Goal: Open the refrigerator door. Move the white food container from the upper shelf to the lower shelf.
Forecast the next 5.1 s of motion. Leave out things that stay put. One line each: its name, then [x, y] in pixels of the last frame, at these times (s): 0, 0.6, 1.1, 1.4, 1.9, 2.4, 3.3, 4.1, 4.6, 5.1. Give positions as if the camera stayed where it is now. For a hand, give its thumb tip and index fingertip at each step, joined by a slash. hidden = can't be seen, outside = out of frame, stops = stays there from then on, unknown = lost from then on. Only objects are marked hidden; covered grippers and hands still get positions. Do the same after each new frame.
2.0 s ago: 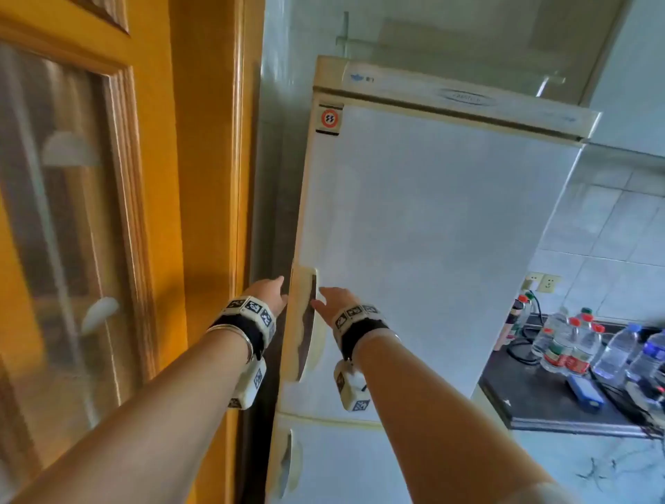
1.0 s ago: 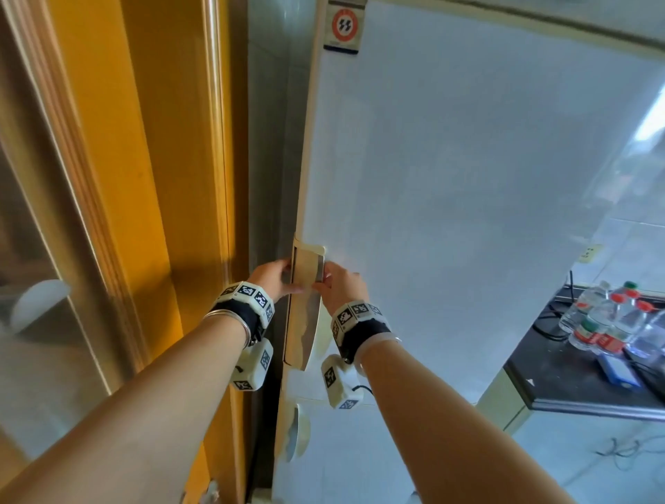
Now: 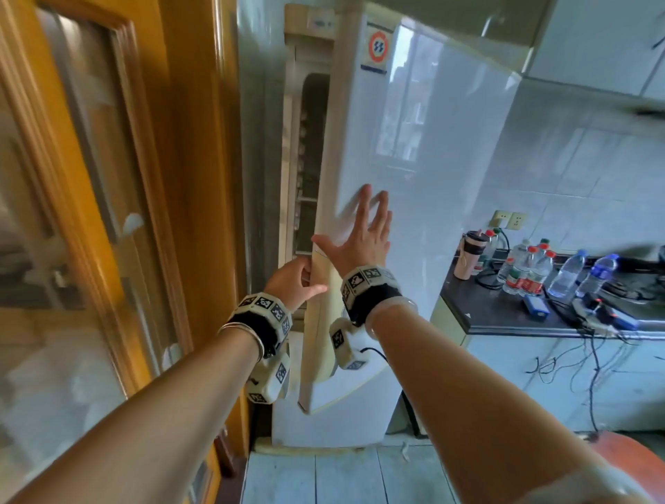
white refrigerator door: [400, 208] [473, 252] [571, 270] [588, 270] [544, 243] stops
left hand: [329, 285]/[317, 274] [375, 320]/[372, 305] [423, 355]/[416, 332] [433, 351]/[430, 335] [400, 320]/[400, 307] [321, 268]/[321, 260] [346, 178]/[340, 172] [338, 174]/[334, 174] [346, 185]/[343, 178] [340, 178]/[335, 177]
right hand: [316, 236]/[369, 186] [455, 298]/[514, 239] outside outside [500, 306]/[501, 277] [375, 271]/[379, 261] [388, 183]/[395, 178] [384, 180]/[391, 178] [383, 185]/[389, 184] [385, 181]/[391, 179]

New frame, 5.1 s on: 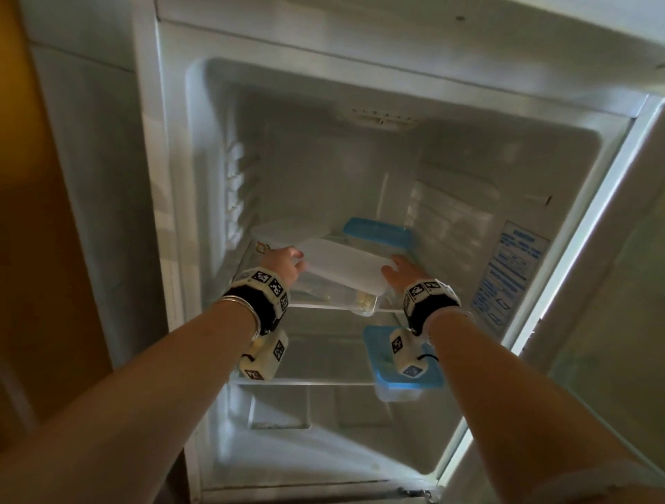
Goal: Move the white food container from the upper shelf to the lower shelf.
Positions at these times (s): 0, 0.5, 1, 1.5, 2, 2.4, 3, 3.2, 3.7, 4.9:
plain white-lidded food container: [343, 272] [337, 282] [338, 288] [334, 303] [311, 353] [298, 385] [287, 346] [280, 343] [282, 340] [276, 337]
left hand: [305, 260]/[298, 254] [299, 261]/[287, 246] [318, 279]/[307, 277] [317, 303]/[299, 285] [286, 353]/[270, 325] [273, 385]/[259, 361] [270, 350]/[257, 331] [262, 345]/[253, 327] [280, 357]/[267, 341] [276, 354]/[270, 334]
right hand: [385, 264]/[393, 256] [376, 274]/[385, 278] [373, 282]/[370, 280] [376, 303]/[370, 292] [358, 356]/[359, 338] [340, 386]/[341, 369] [317, 351]/[316, 336] [308, 343]/[308, 327] [296, 352]/[312, 330] [293, 346]/[305, 336]

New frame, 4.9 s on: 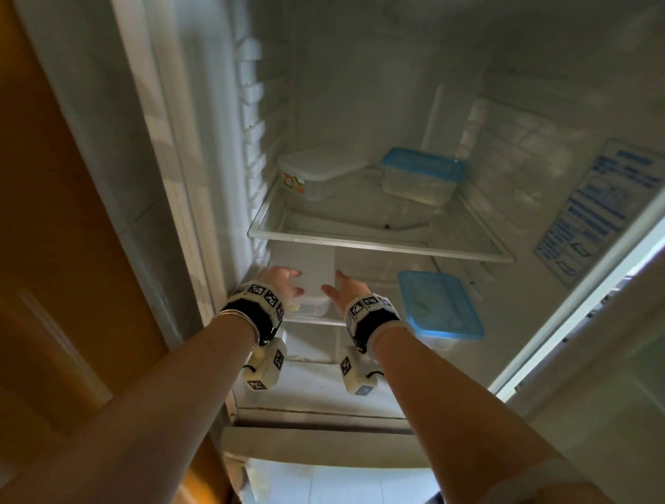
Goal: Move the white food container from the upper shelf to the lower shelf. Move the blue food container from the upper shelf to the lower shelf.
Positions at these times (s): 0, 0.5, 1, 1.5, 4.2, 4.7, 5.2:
plain white-lidded food container: [303, 276] [312, 290] stops
white food container with orange label: [319, 171] [319, 171] [319, 171] [334, 163] [311, 182] stops
left hand: [303, 293]/[298, 273] [302, 270]/[307, 252] [306, 187]/[309, 187] [315, 187]/[314, 166] [414, 166]/[405, 163] [408, 163]/[402, 165] [398, 177]/[390, 175]
right hand: [321, 287]/[335, 278] [329, 278]/[345, 264] [334, 200]/[353, 207] [345, 169]/[361, 169] [444, 180]/[451, 163] [450, 184]/[449, 178] [428, 178]/[431, 181]

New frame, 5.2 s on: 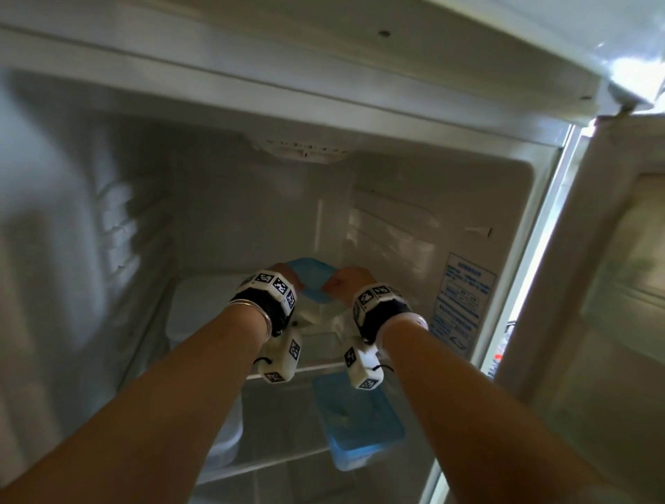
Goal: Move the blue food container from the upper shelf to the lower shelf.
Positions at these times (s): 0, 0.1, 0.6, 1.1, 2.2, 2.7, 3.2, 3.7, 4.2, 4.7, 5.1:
white food container with orange label: [203, 307] [203, 307] [203, 307] [203, 307] [216, 315] [213, 320] [205, 369] [205, 429] [220, 487] [215, 456] [214, 430]
deep blue-lidded food container: [314, 288] [317, 288] [314, 288] [321, 303] [331, 314] stops
left hand: [296, 286]/[288, 282] [297, 285]/[289, 282] [294, 283]/[282, 277] [300, 308]/[284, 309] unknown
right hand: [323, 287]/[327, 287] [336, 276]/[341, 276] [323, 277]/[340, 279] [350, 311]/[353, 304] [225, 302]/[252, 286] [233, 311]/[256, 303] [233, 358]/[252, 341] [234, 423]/[253, 402] [258, 476]/[270, 448] [258, 445]/[266, 410] [253, 417]/[252, 395]

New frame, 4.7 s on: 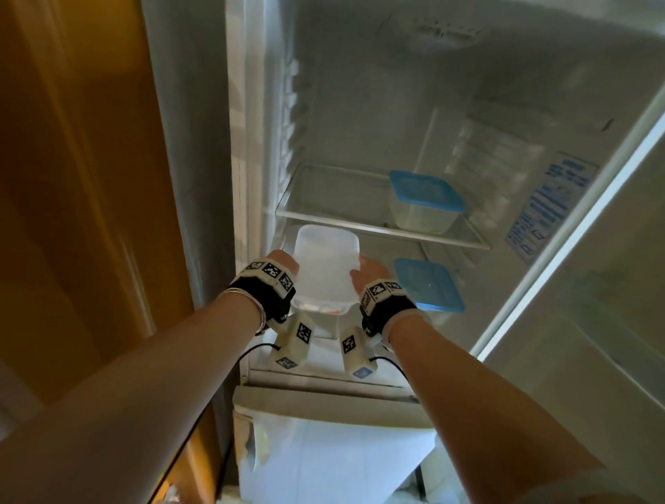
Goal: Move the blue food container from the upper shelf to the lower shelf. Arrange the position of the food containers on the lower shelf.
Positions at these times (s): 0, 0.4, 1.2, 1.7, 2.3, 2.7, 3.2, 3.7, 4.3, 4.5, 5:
white food container with orange label: [326, 269] [326, 257] [316, 249] [316, 248] stops
deep blue-lidded food container: [424, 202] [424, 202] [424, 202] [424, 202] [424, 202] [424, 202] [417, 199] [419, 203] [417, 212] [410, 235] [391, 279]
left hand: [290, 291]/[283, 285] [296, 257]/[297, 247] [319, 251]/[302, 237] [300, 252]/[294, 238] [309, 247]/[296, 239] [333, 255]/[331, 239] [396, 196]/[376, 188] [405, 192]/[395, 204] [398, 202]/[386, 217] [390, 224]/[385, 238] [366, 274]/[369, 291]
right hand: [355, 268]/[362, 255] [353, 254]/[353, 245] [332, 245]/[345, 232] [326, 246]/[342, 234] [339, 253]/[351, 244] [370, 260]/[373, 257] [447, 190]/[449, 191] [447, 215]/[456, 205] [471, 216]/[469, 213] [467, 243]/[460, 242] [445, 290]/[437, 287]

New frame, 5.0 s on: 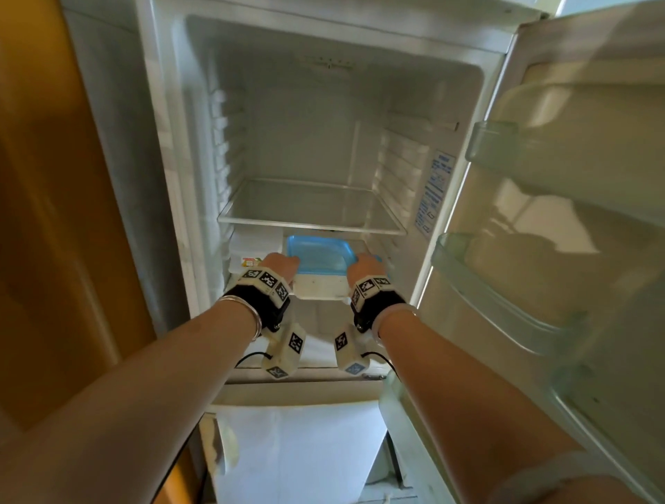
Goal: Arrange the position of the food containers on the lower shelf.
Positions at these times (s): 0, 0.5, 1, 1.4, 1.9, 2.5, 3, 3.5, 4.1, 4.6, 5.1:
deep blue-lidded food container: [321, 265] [311, 273] [310, 274] [310, 273] [310, 269] [310, 264] stops
blue-lidded food container: [374, 262] [374, 262] [374, 262] [374, 262] [374, 262] [374, 262] [374, 262] [357, 265] [358, 263] [355, 254] [354, 254]
left hand: [294, 260]/[298, 273] [284, 273]/[279, 273] [281, 270]/[281, 269] [292, 259]/[284, 265] [292, 273]/[293, 267] [286, 270]/[293, 265] [291, 269]/[297, 263] [346, 287]/[346, 277] [347, 282]/[348, 274] [338, 276]/[344, 271] [341, 270]/[342, 261]
right hand: [358, 265]/[356, 265] [342, 266]/[343, 264] [322, 265]/[329, 263] [316, 274]/[320, 264] [317, 278]/[319, 264] [317, 275]/[318, 262] [324, 269]/[328, 258] [357, 285]/[362, 278] [367, 284]/[362, 272] [364, 277]/[359, 265] [360, 277]/[362, 261]

